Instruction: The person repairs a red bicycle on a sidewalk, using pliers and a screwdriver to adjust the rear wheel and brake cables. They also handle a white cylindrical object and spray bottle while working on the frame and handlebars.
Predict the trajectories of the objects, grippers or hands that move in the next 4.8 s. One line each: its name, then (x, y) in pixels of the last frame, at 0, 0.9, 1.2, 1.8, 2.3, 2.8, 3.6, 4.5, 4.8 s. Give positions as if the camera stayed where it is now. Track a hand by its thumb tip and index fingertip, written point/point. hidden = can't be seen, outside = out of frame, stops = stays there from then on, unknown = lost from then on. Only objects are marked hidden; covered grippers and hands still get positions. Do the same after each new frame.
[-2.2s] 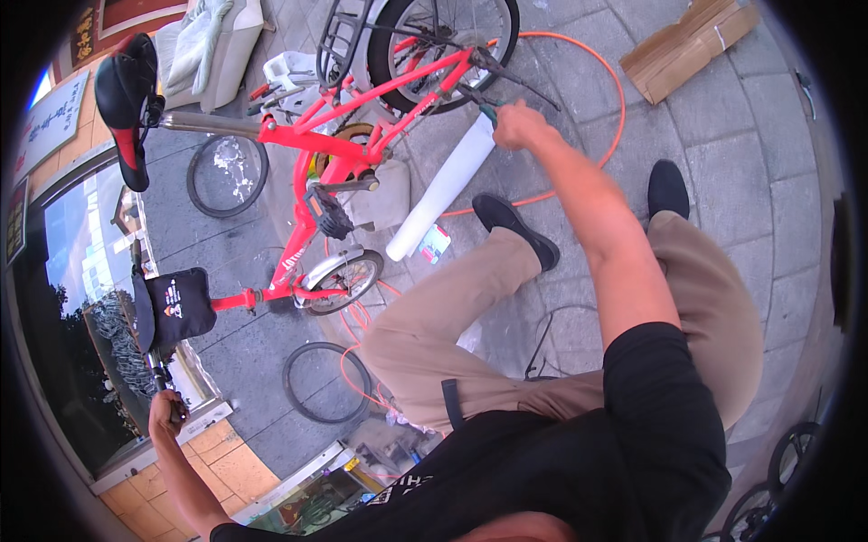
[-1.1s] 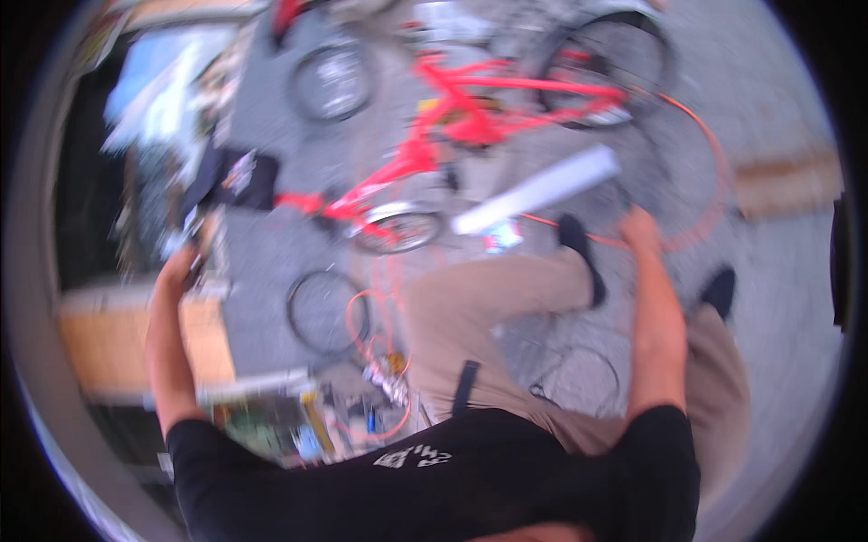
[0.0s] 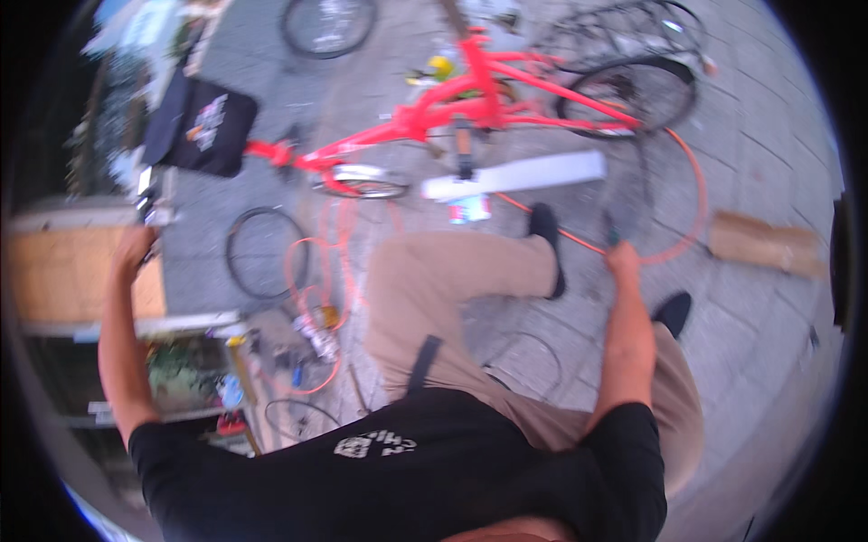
red folding bicycle: (414, 122) (433, 153) (433, 152) (432, 147) (436, 143) (425, 134) (430, 108) (436, 103) (439, 96)
green-handled pliers: (612, 230) (622, 241) (622, 241) (622, 241) (622, 241) (620, 253) (614, 246) (589, 237) (605, 193)
left hand: (153, 232)/(151, 241) (200, 328)/(199, 320) (199, 328)/(195, 311) (195, 310)/(196, 316) (191, 303)/(182, 296) (162, 260)/(161, 272) (159, 160)/(159, 156) (146, 214)/(144, 207) (148, 224)/(147, 214)
right hand: (614, 251)/(617, 252) (619, 115)/(622, 105) (625, 127)/(624, 116) (634, 160)/(635, 145) (635, 200)/(635, 193) (622, 252)/(635, 248) (627, 261)/(635, 259) (580, 235)/(585, 234) (594, 207)/(598, 198)

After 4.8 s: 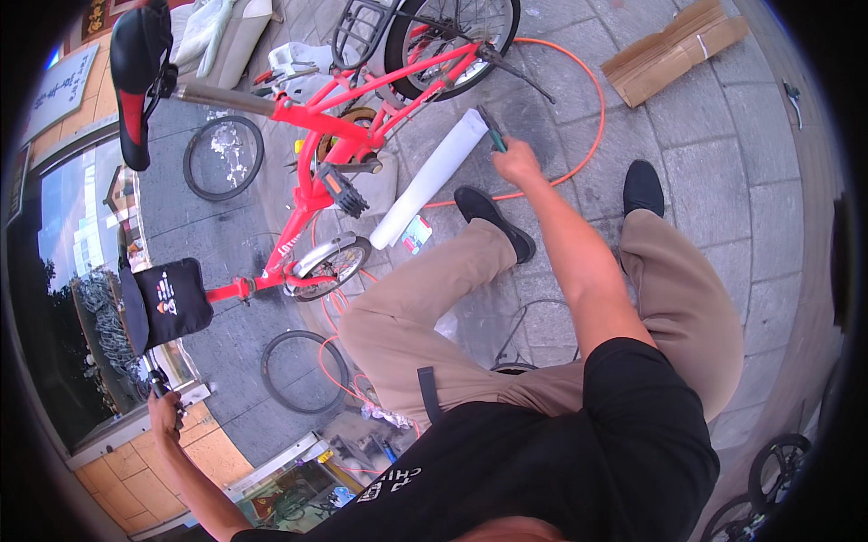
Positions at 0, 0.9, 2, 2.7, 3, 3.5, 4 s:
red folding bicycle: (312, 169) (304, 168) (306, 169) (300, 166) (300, 166) (308, 147) (296, 150)
green-handled pliers: (495, 135) (491, 97) (493, 98) (485, 100) (485, 98) (484, 96) (567, 162)
left hand: (173, 397)/(169, 391) (176, 406)/(170, 400) (177, 407)/(174, 403) (154, 376)/(154, 374) (155, 375)/(153, 373) (197, 247)/(179, 224) (429, 90)/(420, 90)
right hand: (497, 154)/(498, 144) (490, 114)/(489, 111) (496, 115)/(495, 116) (490, 118)/(481, 115) (489, 115)/(479, 113) (486, 115)/(485, 118) (568, 185)/(566, 187)

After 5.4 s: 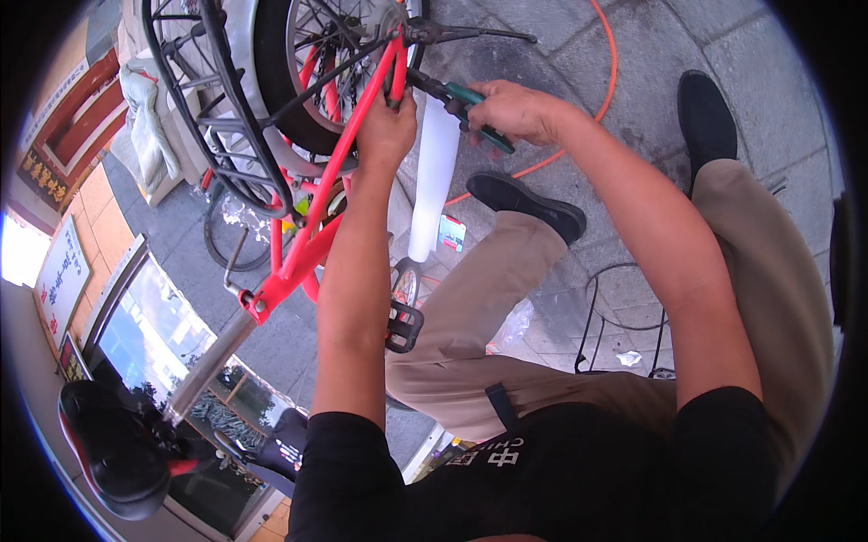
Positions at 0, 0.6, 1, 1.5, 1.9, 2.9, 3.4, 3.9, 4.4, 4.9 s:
green-handled pliers: (457, 99) (450, 104) (447, 103) (446, 96) (449, 95) (432, 125) (445, 105) (457, 104) (450, 99) (460, 111)
right hand: (471, 125)/(456, 116) (467, 126)/(454, 121) (463, 128)/(451, 123) (487, 119)/(472, 101) (479, 120)/(468, 101) (444, 139)/(447, 134) (459, 138)/(454, 134) (495, 133)/(476, 105) (494, 131)/(467, 99) (472, 136)/(468, 135)

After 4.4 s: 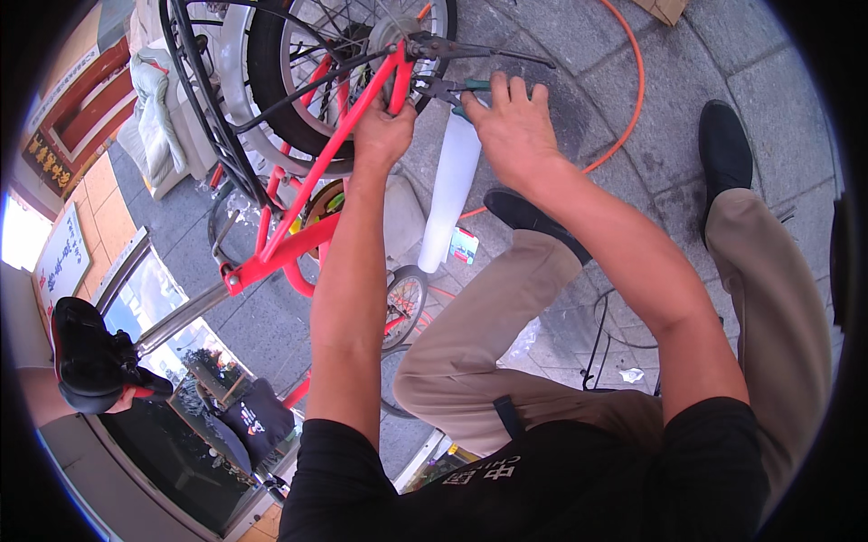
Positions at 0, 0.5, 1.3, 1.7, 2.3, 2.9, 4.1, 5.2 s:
red folding bicycle: (296, 248) (293, 254) (300, 342) (300, 342) (314, 309) (316, 289) (308, 284) (310, 278)
green-handled pliers: (457, 93) (466, 106) (507, 104) (491, 93) (487, 98) (477, 111) (505, 117) (461, 97)
left hand: (410, 97)/(398, 84) (411, 98)/(398, 84) (398, 374)/(374, 328) (307, 478)/(284, 490) (304, 472)/(307, 477) (323, 485)/(321, 489) (301, 478)/(305, 480) (296, 477)/(296, 480)
right hand: (502, 128)/(474, 94) (479, 133)/(475, 132) (508, 100)/(505, 100) (497, 94)/(491, 93) (491, 104)/(487, 102) (485, 117)/(481, 120) (522, 140)/(516, 125) (494, 121)/(479, 98)

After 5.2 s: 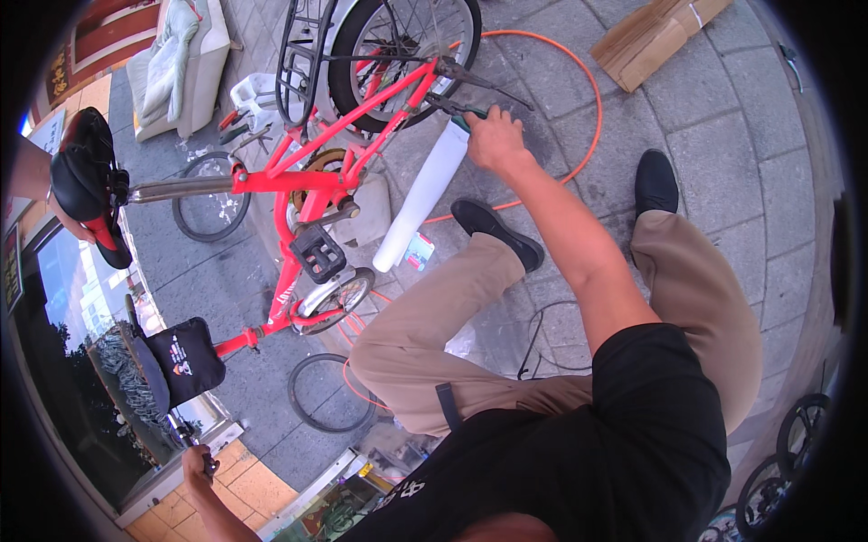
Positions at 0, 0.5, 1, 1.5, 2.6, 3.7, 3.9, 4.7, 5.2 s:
left hand: (204, 448)/(203, 451) (205, 450)/(204, 452) (210, 460)/(209, 458) (217, 468)/(216, 464) (209, 458)/(208, 456) (209, 459)/(207, 456) (209, 459)/(207, 456) (212, 465)/(210, 461) (211, 455)/(214, 456)
right hand: (478, 137)/(471, 119) (480, 137)/(474, 121) (482, 142)/(489, 121) (475, 153)/(477, 150) (484, 150)/(486, 116) (482, 145)/(484, 125) (483, 147)/(485, 125) (482, 146)/(486, 140) (503, 169)/(512, 147)

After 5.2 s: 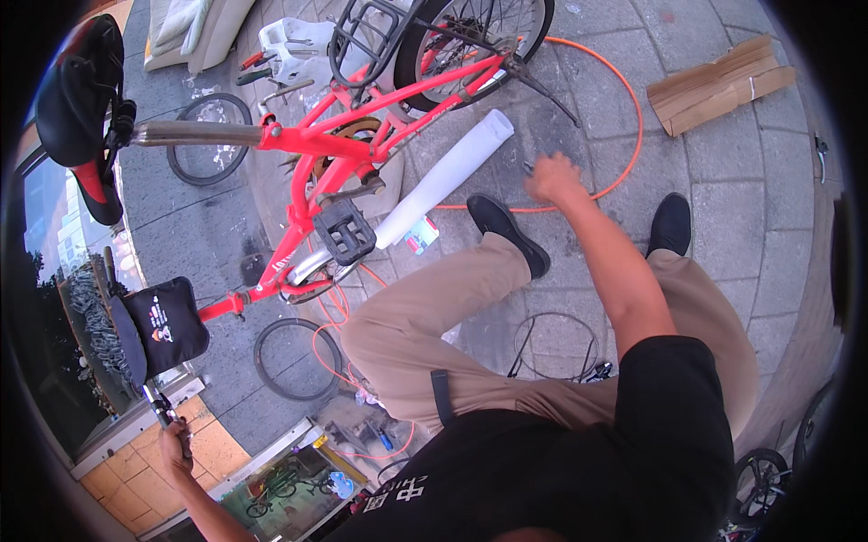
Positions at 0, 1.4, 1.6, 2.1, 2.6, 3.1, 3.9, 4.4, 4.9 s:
red folding bicycle: (301, 196) (324, 207) (287, 229) (255, 274) (267, 257) (332, 220) (310, 226) (261, 275) (233, 280)
left hand: (177, 422)/(180, 423) (210, 422)/(213, 427) (209, 424)/(212, 429) (221, 429)/(217, 422) (230, 441)/(211, 427) (246, 461)/(226, 449) (238, 445)/(238, 446) (220, 431)/(218, 427) (184, 393)/(184, 390)
right hand: (533, 177)/(544, 157) (509, 142)/(516, 147) (491, 145)/(500, 150) (398, 217)/(414, 206) (412, 226)/(417, 223) (425, 244)/(439, 228) (513, 151)/(532, 146) (450, 147)/(458, 126) (426, 90)/(447, 83)

